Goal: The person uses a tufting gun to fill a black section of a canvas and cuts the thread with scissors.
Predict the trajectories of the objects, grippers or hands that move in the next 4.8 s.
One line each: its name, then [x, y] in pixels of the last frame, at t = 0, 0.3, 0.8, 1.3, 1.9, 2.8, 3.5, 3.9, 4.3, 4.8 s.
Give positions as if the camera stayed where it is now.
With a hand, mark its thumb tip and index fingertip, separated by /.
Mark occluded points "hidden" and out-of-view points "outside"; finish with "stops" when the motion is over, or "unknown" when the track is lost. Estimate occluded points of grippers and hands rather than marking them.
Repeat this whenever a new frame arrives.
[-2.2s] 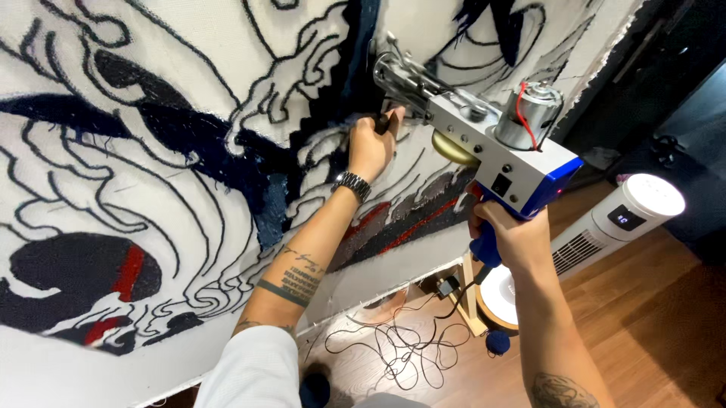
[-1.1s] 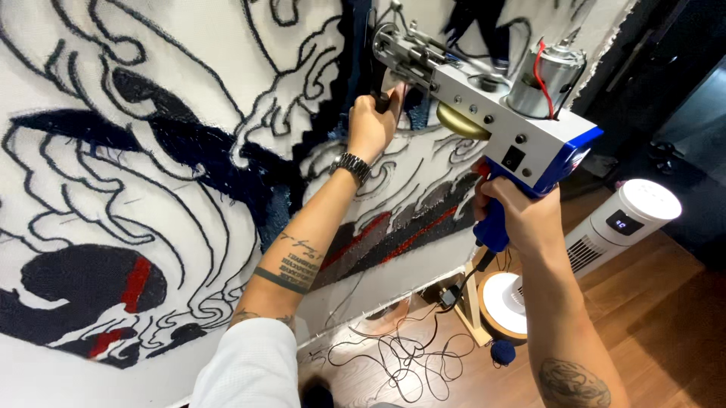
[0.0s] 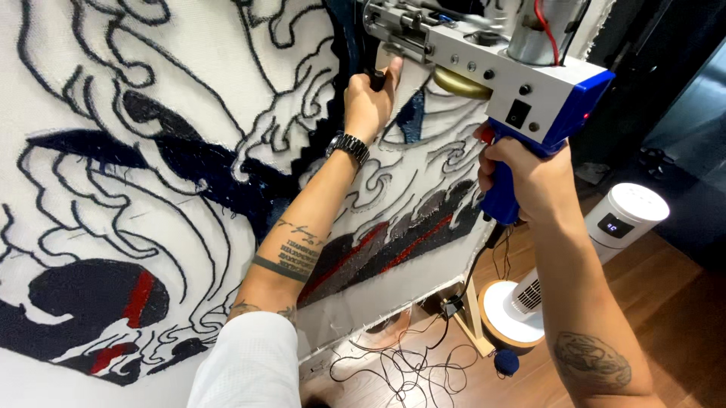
white and blue tufting gun: [499, 75] [505, 60] [513, 31] outside outside [631, 52] [639, 136] [557, 193] [535, 213] [547, 226]
left hand: [398, 59]/[397, 94] [397, 51]/[402, 76] [401, 24]/[391, 71] outside/[394, 49] outside/[402, 16] [459, 19]/[466, 40] [490, 135]/[473, 146] [451, 206]/[445, 211] [434, 205]/[435, 217] [442, 206]/[442, 225]
right hand: [489, 149]/[491, 129] [495, 138]/[497, 121] [499, 116]/[500, 110] [510, 83]/[512, 60] [521, 46]/[522, 46] [603, 161]/[595, 115] [638, 215]/[617, 178] [583, 256]/[578, 245] [563, 271]/[569, 271] [565, 274]/[576, 289]

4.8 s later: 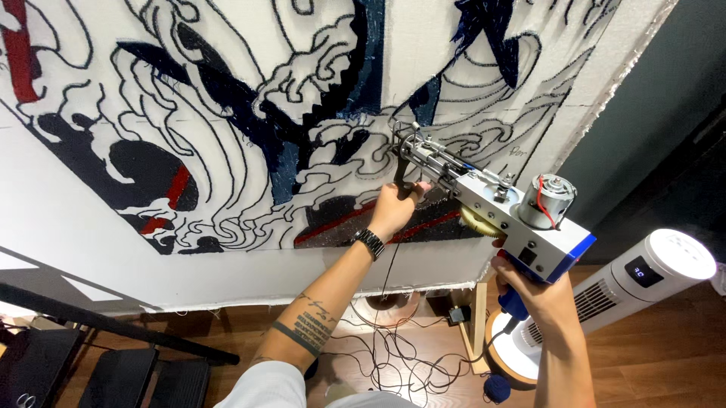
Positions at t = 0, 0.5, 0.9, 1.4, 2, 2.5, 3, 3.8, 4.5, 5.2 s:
white and blue tufting gun: [507, 220] [500, 225] [486, 223] [481, 226] [470, 247] [466, 249] [468, 247] [471, 230] [471, 229] [475, 236]
left hand: [427, 181]/[422, 198] [422, 182]/[421, 191] [413, 181]/[416, 186] [411, 174]/[418, 177] [410, 191]/[406, 207] [406, 193]/[388, 215] [408, 193]/[396, 214] [413, 169]/[397, 191] [414, 181]/[407, 194] [417, 178]/[419, 186]
right hand: [493, 261]/[499, 278] [476, 266]/[476, 261] [470, 262]/[468, 251] [461, 265]/[459, 243] [454, 282]/[459, 268] [454, 287]/[462, 278] [455, 284]/[461, 272] [452, 267]/[456, 246] [447, 272]/[456, 267] [451, 274]/[460, 261]

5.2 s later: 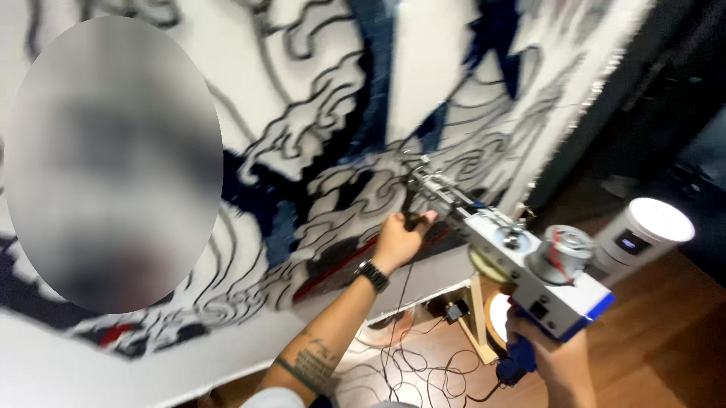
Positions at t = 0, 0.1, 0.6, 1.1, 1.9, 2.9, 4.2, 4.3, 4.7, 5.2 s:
white and blue tufting gun: [517, 270] [520, 273] [533, 282] [512, 269] [493, 258] [459, 231] [464, 220] [464, 220] [463, 223] [465, 214]
left hand: [434, 215]/[432, 221] [438, 216]/[436, 232] [448, 220]/[450, 228] [427, 209]/[406, 233] [415, 203]/[401, 228] [402, 186]/[397, 193] [401, 185]/[397, 205] [400, 185]/[398, 204] [401, 185]/[395, 205] [402, 172]/[395, 191]
right hand: [508, 320]/[511, 301] [513, 326]/[514, 306] [524, 332]/[526, 306] [504, 319]/[498, 293] [485, 310]/[485, 286] [443, 274]/[444, 272] [443, 274]/[446, 265] [443, 271]/[445, 262] [442, 273]/[444, 267] [442, 263]/[444, 275]

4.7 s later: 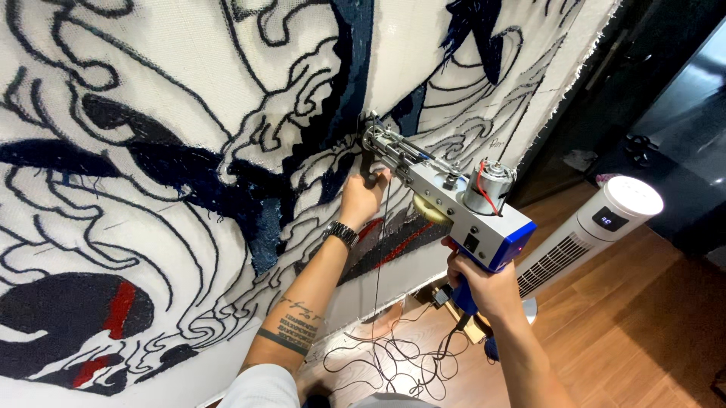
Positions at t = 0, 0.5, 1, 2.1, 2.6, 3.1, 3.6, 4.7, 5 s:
white and blue tufting gun: [456, 207] [458, 198] [463, 187] [478, 157] [484, 141] [493, 121] [502, 98] [531, 37] [537, 16]
left hand: [386, 176]/[382, 196] [386, 162]/[381, 183] [387, 152]/[382, 178] [389, 128]/[383, 147] [389, 110]/[385, 138] [396, 95]/[387, 127] [392, 77]/[384, 108] [402, 25]/[406, 64] [390, 19]/[392, 51]
right hand: [446, 259]/[447, 253] [446, 249]/[450, 261] [455, 244]/[459, 255] [465, 221]/[471, 229] [476, 211]/[476, 210] [484, 196]/[485, 181] [490, 179]/[488, 161] [505, 135]/[509, 117] [508, 120]/[510, 101]

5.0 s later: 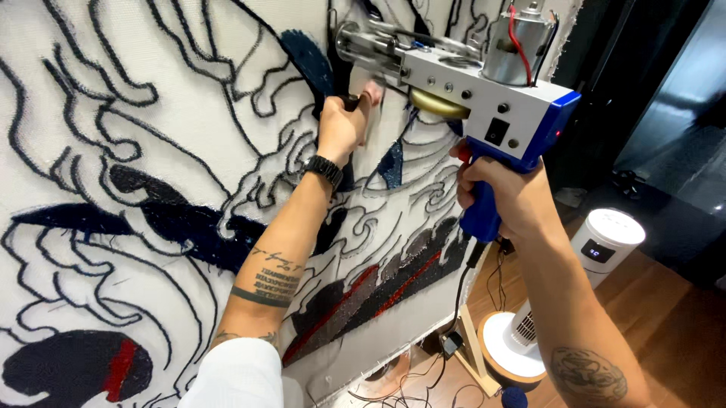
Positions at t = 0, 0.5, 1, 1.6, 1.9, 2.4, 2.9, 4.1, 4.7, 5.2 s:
white and blue tufting gun: [476, 90] [486, 56] [495, 21] [555, 55] [572, 85] [552, 173] [513, 236] [482, 195] [488, 202] [534, 214]
left hand: [366, 97]/[369, 120] [374, 59]/[385, 86] [380, 32]/[384, 74] [405, 76]/[413, 85] [424, 107]/[424, 118] [424, 181]/[430, 184] [403, 240]/[409, 237] [376, 209]/[385, 219] [376, 214]/[384, 225] [415, 226]/[427, 226]
right hand: [461, 169]/[460, 154] [473, 141]/[476, 118] [480, 114]/[483, 94] [546, 153]/[517, 127] [568, 189]/[558, 159] [566, 250]/[544, 215] [535, 304]/[526, 289] [626, 211]/[511, 186] [507, 251]/[488, 235] [552, 256]/[547, 248]

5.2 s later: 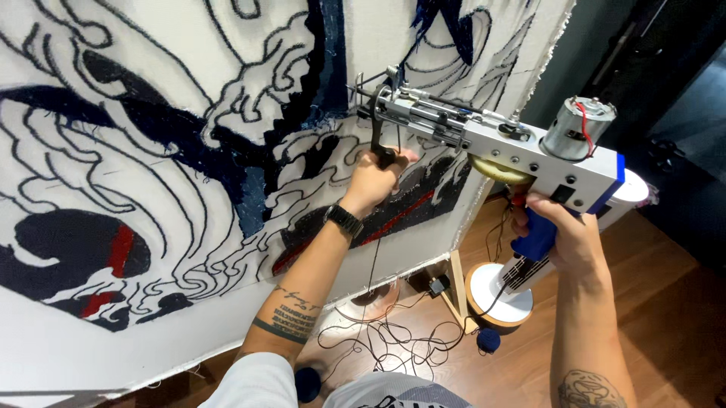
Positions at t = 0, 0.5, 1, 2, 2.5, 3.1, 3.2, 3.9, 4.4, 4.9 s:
white and blue tufting gun: [526, 156] [531, 167] [486, 182] [474, 178] [451, 179] [424, 179] [429, 169] [428, 162] [430, 153] [433, 141]
left hand: [405, 157]/[417, 158] [424, 152]/[426, 157] [406, 165]/[410, 163] [403, 166]/[399, 164] [392, 160]/[387, 159] [377, 151]/[371, 149] [369, 147]/[369, 155] [374, 140]/[377, 154] [376, 133]/[376, 154] [370, 125]/[371, 147]
right hand: [532, 200]/[530, 193] [522, 214]/[521, 203] [474, 231]/[480, 210] [454, 220]/[460, 224] [434, 212]/[442, 227] [424, 208]/[442, 180] [417, 209]/[422, 220] [414, 210]/[415, 223] [416, 206]/[419, 218] [421, 197]/[420, 210]

